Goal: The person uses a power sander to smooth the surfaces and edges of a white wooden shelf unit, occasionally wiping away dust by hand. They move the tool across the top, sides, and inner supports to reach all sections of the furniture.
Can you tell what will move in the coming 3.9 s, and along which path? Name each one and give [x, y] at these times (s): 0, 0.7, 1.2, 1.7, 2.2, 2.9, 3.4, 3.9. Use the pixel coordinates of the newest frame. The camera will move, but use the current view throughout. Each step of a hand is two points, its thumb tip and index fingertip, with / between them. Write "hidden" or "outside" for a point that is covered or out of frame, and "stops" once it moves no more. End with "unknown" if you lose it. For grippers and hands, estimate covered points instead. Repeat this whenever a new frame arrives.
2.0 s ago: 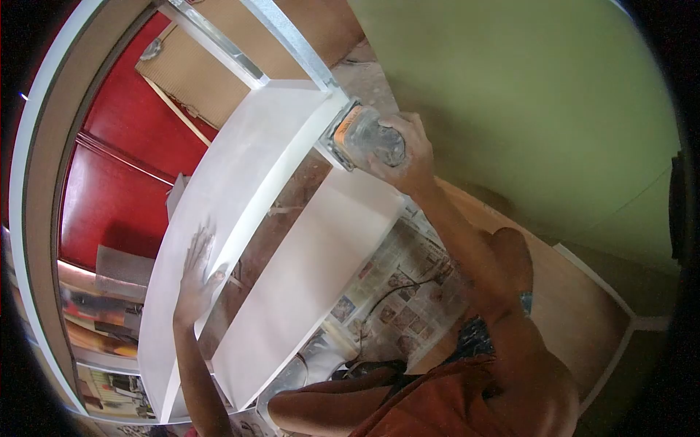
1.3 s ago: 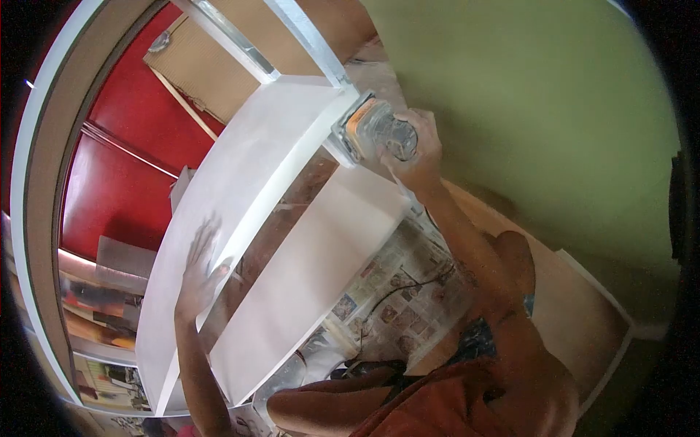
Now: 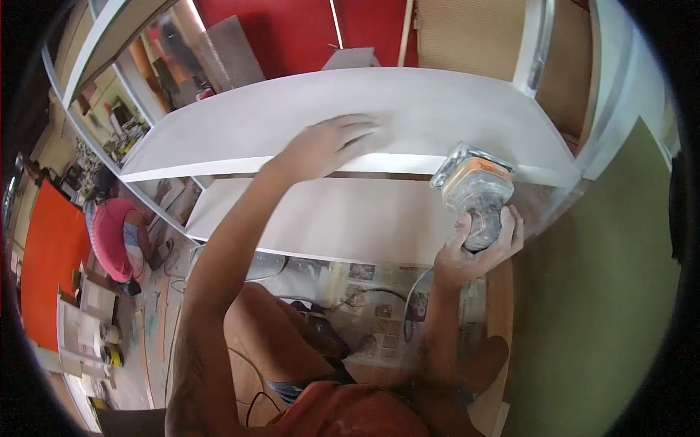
orange and gray power sander: [476, 188] [382, 186] [524, 198] [433, 186] [444, 183] [362, 181] [486, 189] [474, 193]
left hand: [371, 151]/[375, 125] [296, 167]/[292, 135] [295, 174]/[286, 139] [303, 173]/[287, 138] [305, 175]/[282, 140] stops
right hand: [470, 213]/[512, 206] [343, 220]/[361, 209] [528, 214]/[553, 219] [408, 200]/[446, 193] [422, 215]/[436, 201] [341, 221]/[328, 211] [479, 210]/[503, 203] [452, 223]/[473, 207]

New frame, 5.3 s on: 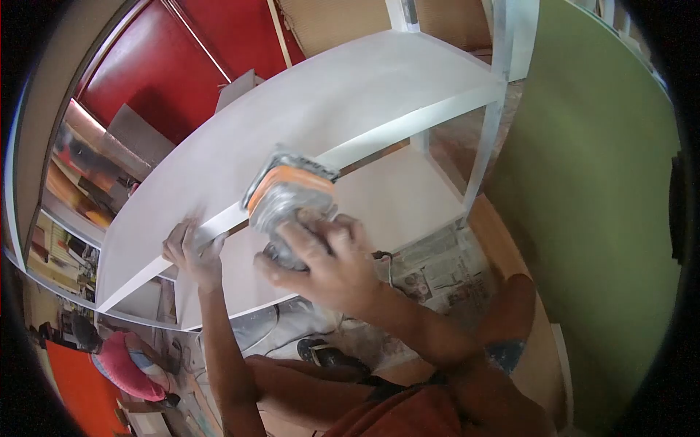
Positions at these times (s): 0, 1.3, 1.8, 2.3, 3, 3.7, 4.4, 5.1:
orange and gray power sander: [290, 200] [370, 156] [475, 106] [446, 119] [375, 154] [497, 111] [497, 113] [338, 179]
left hand: [225, 231]/[191, 220] [284, 198]/[254, 150] [300, 173]/[295, 123] [310, 186]/[298, 118] [292, 191]/[289, 142] [293, 182]/[295, 142] [295, 180]/[295, 143] [294, 197]/[283, 141]
right hand: [289, 256]/[269, 246] [362, 210]/[359, 200] [489, 124]/[507, 106] [438, 157]/[452, 138] [364, 212]/[361, 205] [507, 122]/[523, 113] [500, 123]/[516, 112] [325, 236]/[317, 233]

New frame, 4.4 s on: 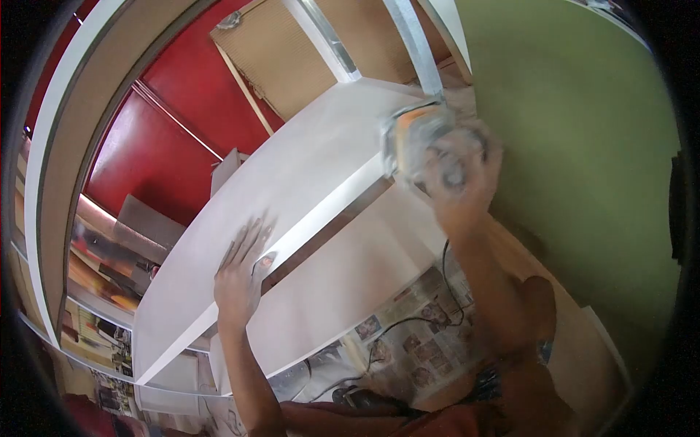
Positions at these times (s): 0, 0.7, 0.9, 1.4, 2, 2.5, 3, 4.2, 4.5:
orange and gray power sander: [424, 146] [297, 252] [339, 216] [355, 202] [234, 312] [180, 354] [198, 345] [187, 352] [184, 357]
left hand: [272, 256]/[265, 226] [278, 268]/[256, 226] [251, 290]/[227, 252] [227, 283]/[214, 268] [299, 349]/[259, 332] [209, 360]/[170, 371] [227, 351]/[203, 355] [210, 353]/[183, 362] [206, 361]/[188, 368]
right hand: [432, 154]/[443, 137] [300, 299]/[289, 298] [343, 260]/[339, 254] [378, 210]/[391, 183] [247, 364]/[236, 346] [220, 252]/[198, 243] [295, 140]/[295, 128] [300, 134]/[301, 124] [302, 130]/[302, 122]

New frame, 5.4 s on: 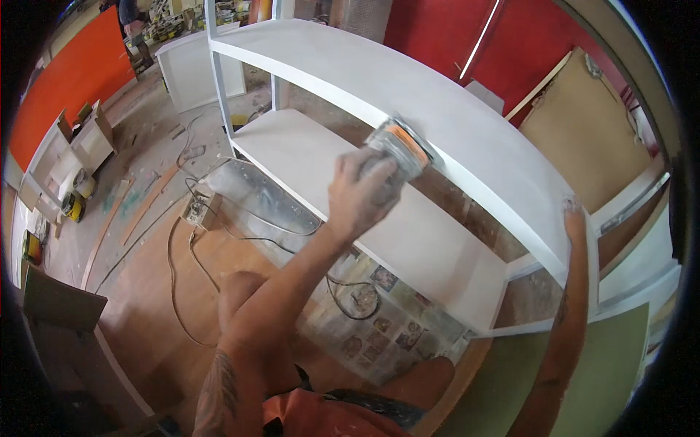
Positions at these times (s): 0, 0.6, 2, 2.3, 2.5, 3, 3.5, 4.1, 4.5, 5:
orange and gray power sander: [395, 155] [400, 158] [356, 130] [413, 151] [456, 184] [444, 175] [426, 152] [477, 215] [415, 152] [496, 231]
left hand: [395, 191]/[395, 162] [391, 194]/[403, 181] [356, 156]/[350, 134] [404, 182]/[415, 168] [449, 226]/[467, 223] [437, 215]/[454, 211] [415, 177]/[426, 159] [469, 261]/[481, 257] [403, 186]/[417, 174] [486, 279]/[503, 276]

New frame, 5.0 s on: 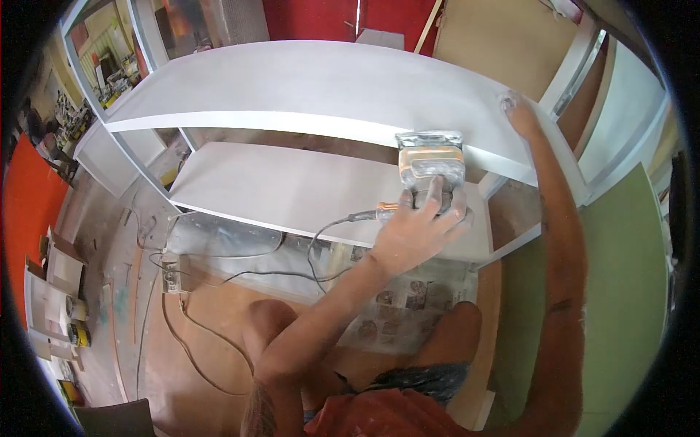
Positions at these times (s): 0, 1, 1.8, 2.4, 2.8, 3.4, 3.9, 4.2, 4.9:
orange and gray power sander: [430, 168] [363, 141] [312, 139] [402, 166] [269, 145] [236, 143] [143, 137] [140, 122] [198, 72]
left hand: [443, 222]/[461, 211] [369, 185]/[383, 175] [315, 173]/[313, 154] [406, 209]/[423, 200] [278, 164]/[254, 151] [255, 152]/[225, 140] [144, 143]/[126, 140] [153, 127]/[140, 108] [207, 84]/[206, 66]
right hand: [505, 104]/[507, 90] [499, 100]/[501, 87] [497, 99]/[500, 90] [497, 98]/[498, 87] [495, 97]/[496, 86] [427, 134]/[416, 93] [387, 125]/[365, 99] [390, 108]/[383, 95] [402, 98]/[410, 94]

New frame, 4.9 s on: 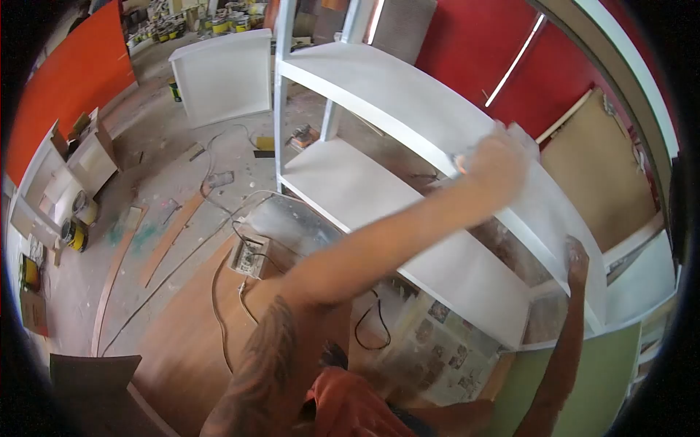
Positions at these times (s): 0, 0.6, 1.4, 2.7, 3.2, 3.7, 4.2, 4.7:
orange and gray power sander: [505, 151] [291, 65] [412, 137] [410, 157] [399, 159] [368, 141] [423, 174] [342, 111]
left hand: [514, 175]/[516, 154] [294, 56]/[289, 36] [430, 169]/[437, 145] [413, 178]/[401, 162] [401, 174]/[385, 162] [372, 151]/[352, 137] [427, 195]/[416, 178] [340, 113]/[320, 105]
right hand: [570, 248]/[567, 240] [571, 244]/[568, 240] [573, 247]/[572, 243] [518, 234]/[513, 196] stops

